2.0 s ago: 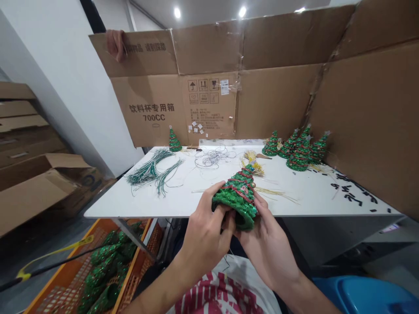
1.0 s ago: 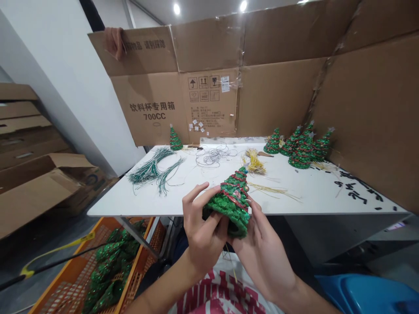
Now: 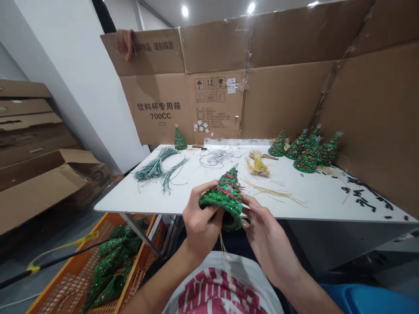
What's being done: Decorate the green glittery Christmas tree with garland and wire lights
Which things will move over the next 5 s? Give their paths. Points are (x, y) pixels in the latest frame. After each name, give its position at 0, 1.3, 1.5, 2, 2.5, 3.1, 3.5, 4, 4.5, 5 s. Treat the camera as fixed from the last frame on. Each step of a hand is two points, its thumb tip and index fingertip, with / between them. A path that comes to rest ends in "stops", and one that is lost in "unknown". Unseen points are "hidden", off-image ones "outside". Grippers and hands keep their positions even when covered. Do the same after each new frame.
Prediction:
green glittery Christmas tree with red garland: (225, 199) (219, 211) (220, 212) (220, 211) (221, 206) (224, 207) (224, 206) (223, 198) (227, 197) (233, 195)
left hand: (219, 201)/(226, 210) (218, 205)/(218, 218) (217, 204)/(215, 220) (216, 204)/(217, 217) (218, 200)/(218, 208) (220, 201)/(224, 205) (218, 201)/(223, 207) (212, 197)/(219, 201) (212, 202)/(221, 212) (219, 203)/(228, 212)
right hand: (250, 199)/(239, 193) (230, 200)/(233, 213) (230, 200)/(234, 212) (230, 200)/(233, 212) (234, 196)/(232, 207) (234, 197)/(238, 207) (235, 197)/(238, 207) (245, 193)/(241, 195) (255, 195)/(246, 194) (258, 195)/(247, 187)

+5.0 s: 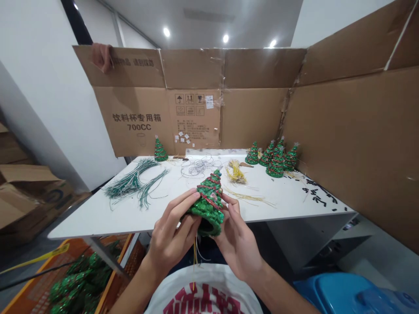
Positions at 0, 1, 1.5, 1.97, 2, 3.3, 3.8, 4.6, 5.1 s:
green glittery Christmas tree with red garland: (209, 203) (209, 211) (210, 212) (210, 213) (210, 213) (209, 207) (213, 208) stops
left hand: (196, 213)/(204, 220) (197, 216)/(205, 219) (197, 216)/(206, 220) (195, 216)/(208, 212) (195, 216)/(207, 213) (196, 213)/(203, 214) (200, 216)/(209, 213) (201, 216)/(207, 211) (199, 217)/(206, 225)
right hand: (228, 201)/(221, 195) (219, 207)/(227, 216) (220, 210)/(227, 216) (221, 209)/(228, 216) (220, 208)/(227, 215) (220, 208)/(225, 211) (223, 198)/(218, 191) (223, 208)/(217, 191) (224, 207)/(220, 189)

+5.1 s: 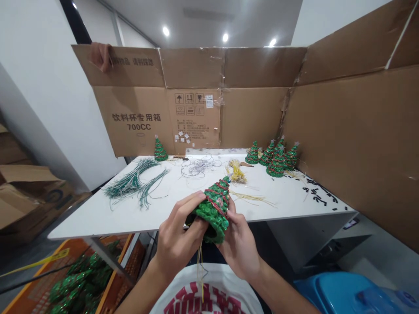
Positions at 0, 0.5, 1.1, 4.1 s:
green glittery Christmas tree with red garland: (214, 210) (213, 212) (217, 216) (210, 226)
left hand: (200, 218)/(207, 226) (196, 217)/(208, 222) (198, 227)/(207, 218) (203, 241)/(204, 246)
right hand: (225, 208)/(220, 189) (223, 208)/(218, 191) (234, 216)/(229, 192) unknown

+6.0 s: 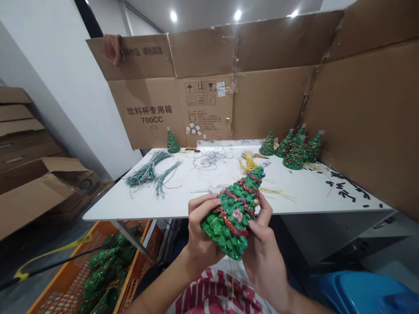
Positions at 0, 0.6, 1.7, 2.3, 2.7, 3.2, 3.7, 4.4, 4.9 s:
left hand: (238, 233)/(218, 205) (236, 227)/(221, 201) (236, 227)/(218, 200) (236, 229)/(219, 201) (236, 228)/(219, 201) (218, 223)/(214, 204) (224, 234)/(211, 209) (225, 233)/(214, 208) (234, 227)/(213, 203)

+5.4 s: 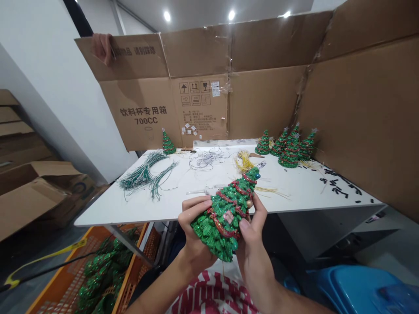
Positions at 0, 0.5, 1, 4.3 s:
green glittery Christmas tree with red garland: (225, 215) (226, 213) (225, 212) (160, 177)
left hand: (224, 225)/(207, 207) (231, 229)/(209, 203) (228, 224)/(208, 202) (160, 177)/(153, 174)
right hand: (239, 214)/(249, 190) (240, 212)/(246, 189) (241, 211)/(245, 190) (205, 199)/(211, 191)

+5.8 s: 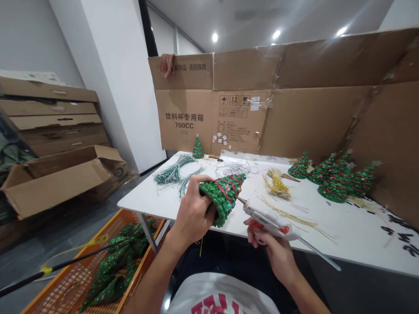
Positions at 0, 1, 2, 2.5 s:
white hot glue gun: (272, 223) (278, 227) (281, 230) (280, 233)
right hand: (254, 226)/(246, 224) (262, 229)/(256, 227) (266, 234)/(273, 245) (267, 237)/(277, 249)

